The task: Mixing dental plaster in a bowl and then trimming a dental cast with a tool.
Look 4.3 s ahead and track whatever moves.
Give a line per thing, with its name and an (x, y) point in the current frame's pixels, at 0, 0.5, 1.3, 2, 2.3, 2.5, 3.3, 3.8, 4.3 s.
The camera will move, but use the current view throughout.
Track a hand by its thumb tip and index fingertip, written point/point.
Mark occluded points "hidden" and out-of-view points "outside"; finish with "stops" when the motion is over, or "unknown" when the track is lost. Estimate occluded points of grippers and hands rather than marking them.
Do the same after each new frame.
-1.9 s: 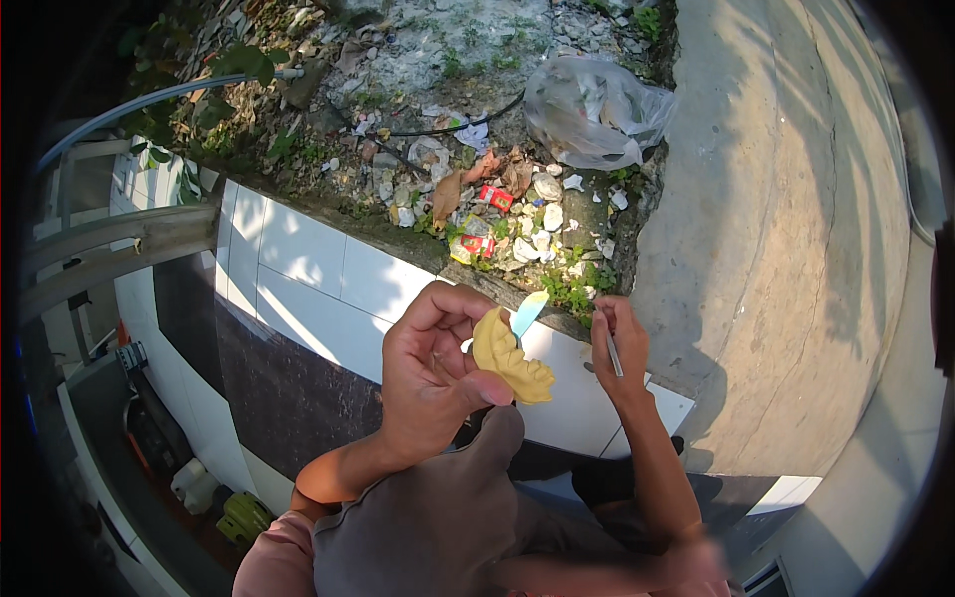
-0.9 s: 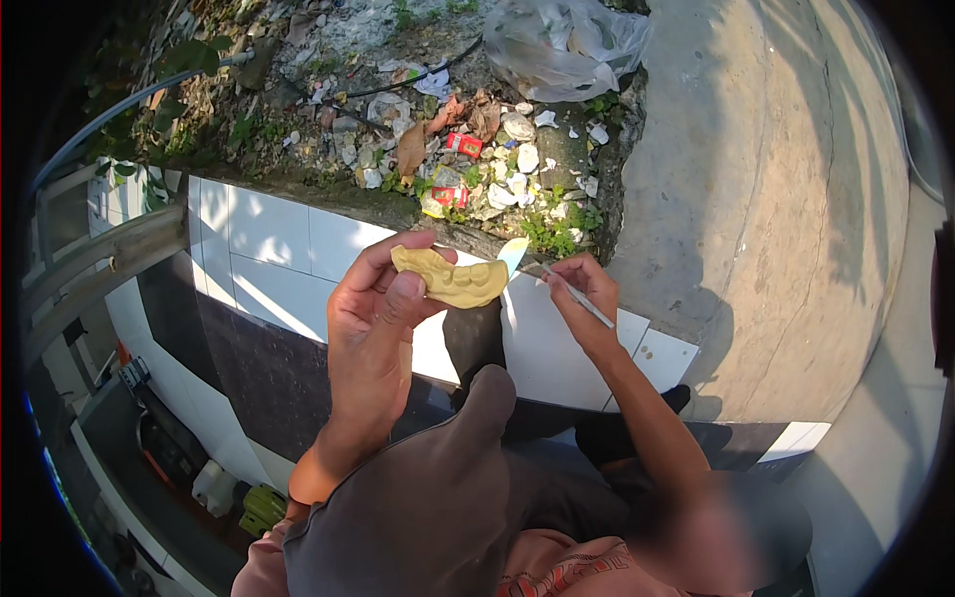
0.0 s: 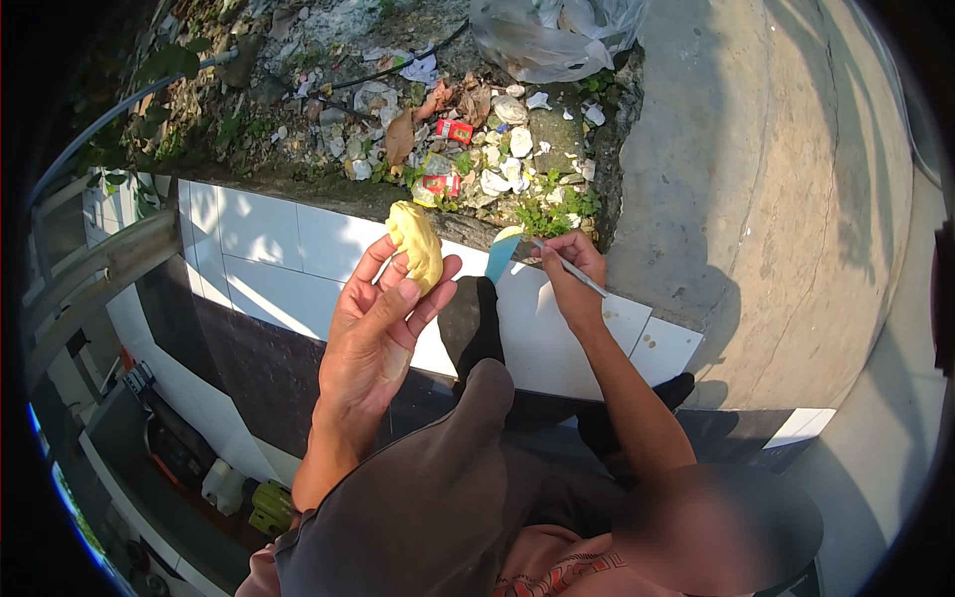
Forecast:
yellow dental cast: (416, 246) (424, 256) (457, 300) (455, 305) (450, 305) (461, 301) (426, 306) (419, 298) (427, 298)
silver craft knife: (575, 270) (619, 300) (594, 466) (583, 473) (584, 471) (588, 463) (590, 457) (655, 380) (566, 326)
left hand: (411, 279)/(414, 235) (432, 312)/(405, 212) (445, 387)/(421, 251) (443, 391)/(416, 257) (445, 391)/(419, 251) (447, 384)/(424, 255) (454, 387)/(404, 207) (427, 371)/(394, 194) (429, 370)/(407, 199)
right hand: (545, 248)/(548, 249) (590, 281)/(586, 271) (517, 413)/(544, 413) (514, 440)/(548, 414) (513, 445)/(549, 415) (511, 436)/(547, 402) (511, 408)/(527, 402) (604, 340)/(619, 307) (561, 294)/(566, 294)

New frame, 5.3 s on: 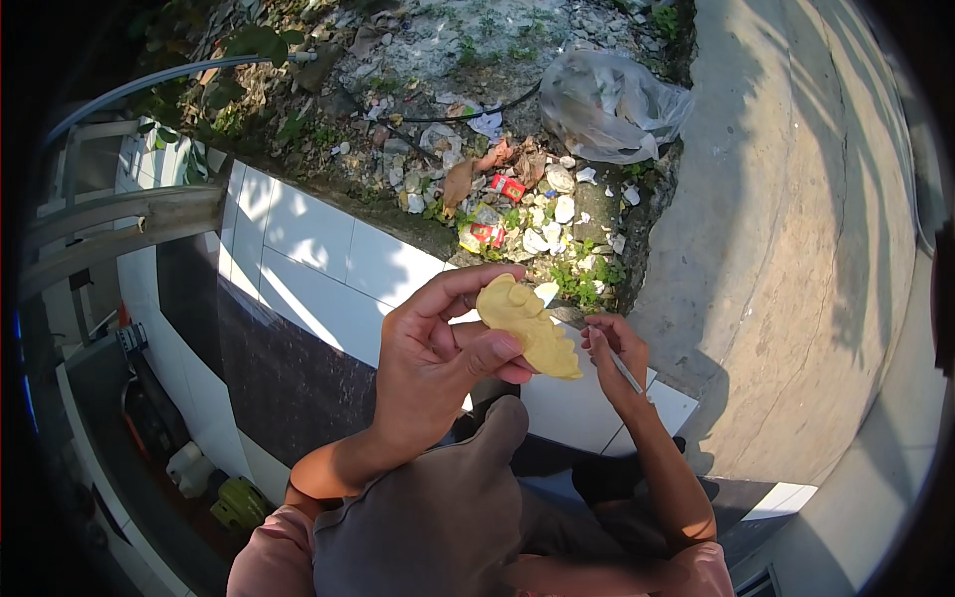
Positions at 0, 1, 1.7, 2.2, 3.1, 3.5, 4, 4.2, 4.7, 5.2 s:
yellow dental cast: (527, 327) (502, 311) (486, 320) (486, 319) (541, 336) (549, 358) (543, 363) (545, 361) (548, 362) (551, 367)
silver craft knife: (621, 366) (612, 322) (605, 318) (601, 312) (672, 402) (655, 437) (639, 445) (638, 445) (641, 444) (650, 442)
left hand: (513, 338)/(508, 271) (473, 292)/(494, 283) (467, 294)/(491, 285) (495, 336)/(492, 292) (536, 364)/(533, 267) (540, 393)/(535, 307) (528, 391)/(539, 317) (528, 391)/(539, 315) (533, 394)/(541, 316) (531, 393)/(549, 319)
right hand: (593, 333)/(590, 323) (587, 300)/(585, 299) (583, 301)/(581, 298) (577, 299)/(573, 296) (643, 381)/(642, 363) (609, 422)/(627, 395) (582, 413)/(605, 404) (580, 413)/(603, 405) (591, 433)/(612, 407) (590, 410)/(610, 400)

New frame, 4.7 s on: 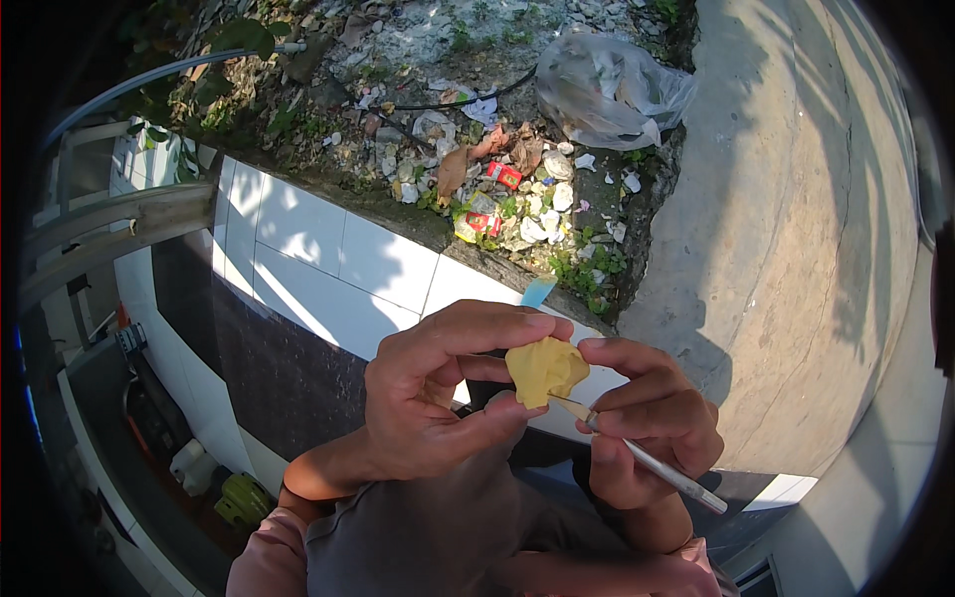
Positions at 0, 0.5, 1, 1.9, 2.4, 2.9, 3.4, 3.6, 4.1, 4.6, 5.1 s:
yellow dental cast: (546, 370) (550, 374) (495, 317) (545, 352) (549, 360) (555, 363) (557, 368) (559, 368) (559, 366) (529, 350) (527, 370)
silver craft knife: (643, 457) (653, 453) (613, 345) (649, 433) (641, 431) (653, 435) (652, 435) (654, 436) (659, 437) (663, 406) (667, 473)
left hand: (531, 402)/(539, 322) (529, 400)/(547, 324) (504, 359)/(475, 264) (529, 381)/(529, 282) (533, 395)/(539, 287) (535, 398)/(541, 289) (529, 393)/(548, 303) (528, 394)/(552, 305) (531, 389)/(557, 310) (539, 390)/(522, 297) (541, 397)/(507, 330)
right hand: (592, 445)/(614, 417) (591, 417)/(611, 409) (597, 322)/(600, 312) (612, 436)/(631, 405) (593, 413)/(610, 401) (597, 421)/(621, 410) (597, 420)/(619, 409) (600, 418)/(621, 407) (602, 421)/(618, 409) (637, 383)/(658, 363) (615, 432)/(650, 423)

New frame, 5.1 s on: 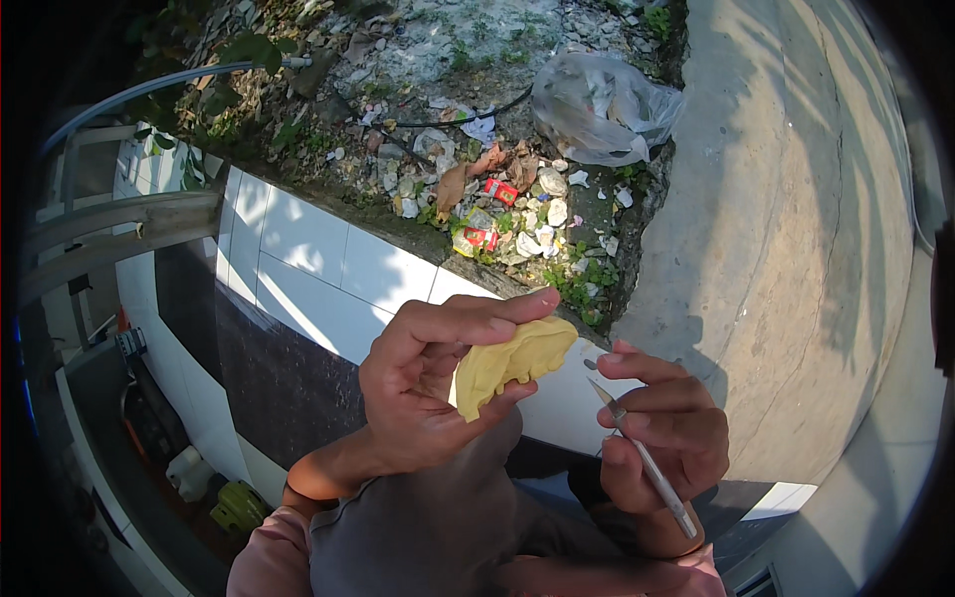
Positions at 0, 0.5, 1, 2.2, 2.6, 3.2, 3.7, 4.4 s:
silver craft knife: (646, 460) (602, 472) (594, 465) (641, 438) (613, 456) (609, 464) (608, 463) (678, 409)
left hand: (528, 390)/(495, 324) (532, 399)/(503, 355) (528, 394)/(504, 351) (520, 385)/(519, 296) (525, 394)/(526, 310) (527, 401)/(528, 318) (528, 403)/(526, 320) (532, 406)/(526, 326)
right hand: (596, 421)/(628, 412) (560, 443)/(587, 428) (548, 420)/(575, 420) (623, 428)/(633, 404) (563, 425)/(591, 420) (563, 432)/(584, 429) (569, 444)/(593, 435) (719, 387)/(682, 323)

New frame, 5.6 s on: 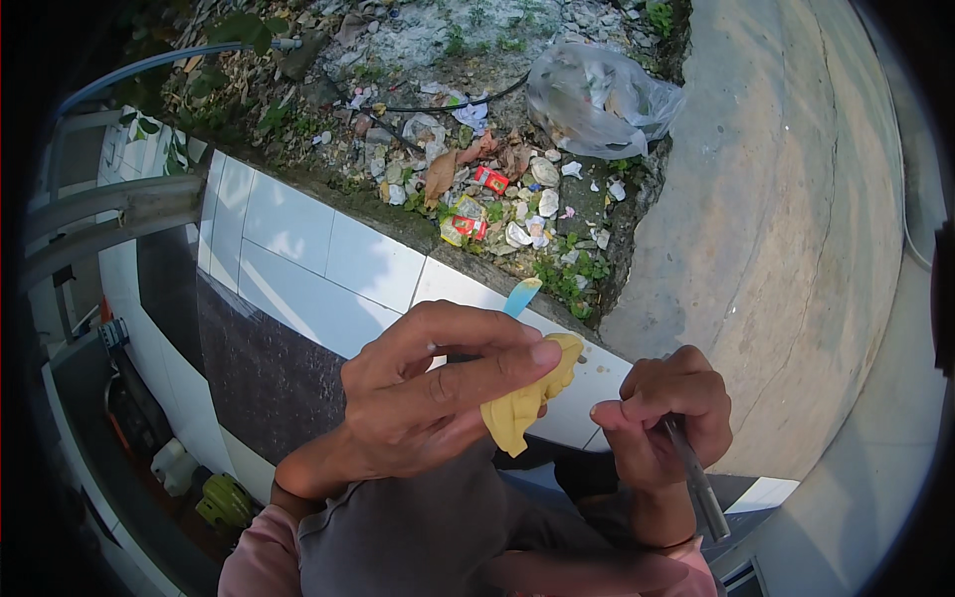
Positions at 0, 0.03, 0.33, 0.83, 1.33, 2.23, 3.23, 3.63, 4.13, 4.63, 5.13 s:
yellow dental cast: (527, 394) (527, 395) (449, 335) (440, 308) (437, 298) (438, 290) (443, 286) (441, 285) (445, 286) (493, 329) (510, 360)
silver craft knife: (689, 460) (694, 456) (677, 347) (595, 314) (580, 306) (565, 322) (567, 316) (568, 316) (570, 315) (641, 417) (619, 447)
left hand: (543, 399)/(556, 348) (544, 398)/(558, 350) (480, 361)/(442, 317) (451, 331)/(415, 295) (454, 321)/(397, 252) (453, 313)/(413, 249) (456, 311)/(419, 246) (454, 309)/(419, 244) (458, 311)/(422, 243) (498, 365)/(473, 275) (505, 397)/(490, 306)
right hand: (581, 408)/(622, 393) (597, 406)/(628, 388) (699, 326)/(631, 313) (567, 298)/(569, 297) (555, 292)/(556, 291) (544, 302)/(548, 297) (545, 300)/(546, 297) (547, 300)/(547, 297) (548, 302)/(549, 299) (607, 403)/(626, 374) (562, 418)/(592, 403)

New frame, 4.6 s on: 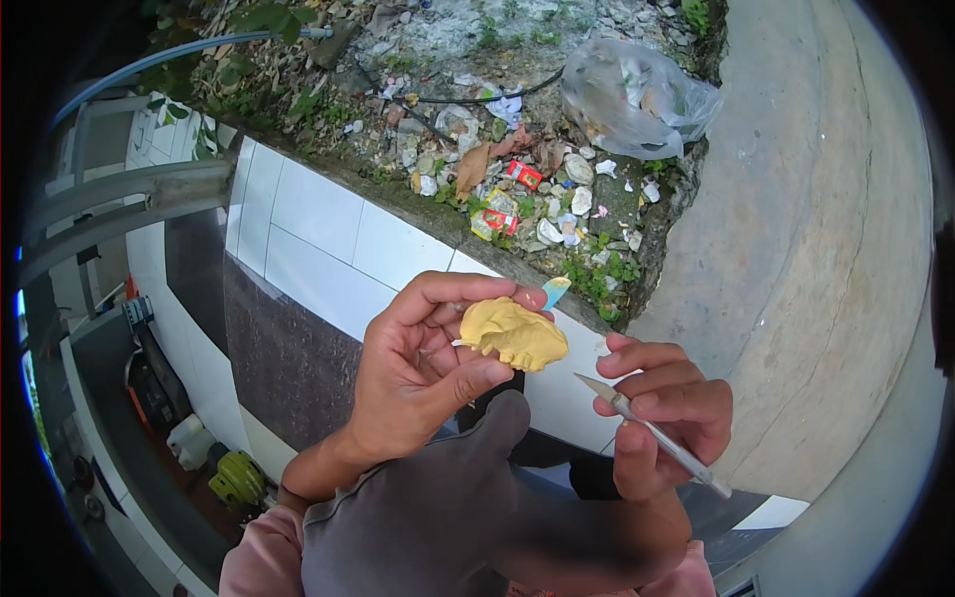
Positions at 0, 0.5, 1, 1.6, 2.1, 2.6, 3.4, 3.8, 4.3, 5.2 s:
yellow dental cast: (512, 333) (527, 367) (525, 374) (531, 374) (534, 375) (526, 374) (542, 379) (549, 383) stops
silver craft knife: (657, 436) (630, 466) (626, 468) (637, 470) (637, 470) (652, 469) (652, 439) (677, 460) (642, 470) (639, 468)
left hand: (514, 371)/(495, 275) (519, 405)/(508, 311) (521, 411)/(510, 323) (518, 415)/(522, 321) (516, 417)/(535, 322) (516, 416)/(521, 321) (519, 414)/(528, 302) (528, 419)/(558, 312) (523, 426)/(563, 324) (520, 427)/(560, 325)
right hand: (624, 419)/(646, 390) (576, 430)/(607, 418) (568, 433)/(604, 424) (590, 471)/(625, 433) (578, 443)/(608, 433) (592, 454)/(622, 438) (617, 409)/(647, 403) (642, 441)/(667, 423) (588, 448)/(615, 436) (583, 449)/(612, 438)

